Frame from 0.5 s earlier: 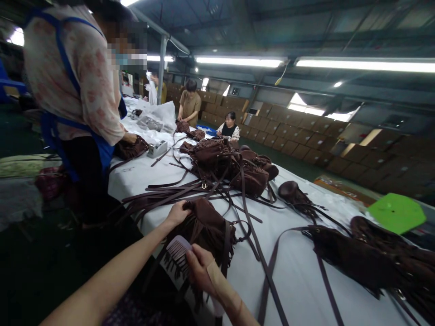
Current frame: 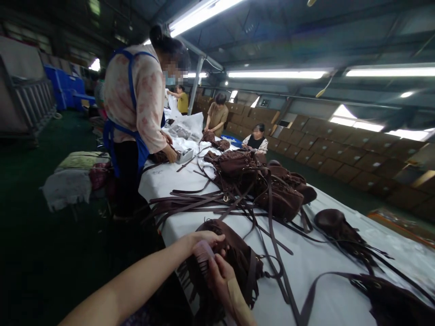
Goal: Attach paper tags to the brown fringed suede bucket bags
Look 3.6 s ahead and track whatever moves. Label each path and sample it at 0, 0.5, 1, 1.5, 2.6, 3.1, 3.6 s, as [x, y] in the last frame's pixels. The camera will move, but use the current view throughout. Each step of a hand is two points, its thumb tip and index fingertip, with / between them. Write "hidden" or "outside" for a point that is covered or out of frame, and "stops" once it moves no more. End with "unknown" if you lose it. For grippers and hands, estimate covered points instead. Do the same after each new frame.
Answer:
brown fringed suede bucket bag: [228, 263] [213, 253] [214, 252] [216, 252] [210, 236] [207, 234] [199, 251]
pale pink comb: [203, 256] [244, 262] [311, 257] hidden hidden hidden [234, 246]
left hand: [226, 235]/[220, 245] [223, 227]/[222, 233] [244, 277]/[246, 240] [227, 247]/[231, 249] [250, 254]/[245, 257] [262, 247]/[254, 243] [234, 243]/[230, 253]
right hand: [211, 255]/[209, 263] [230, 275]/[235, 279] [290, 260]/[298, 266] unknown

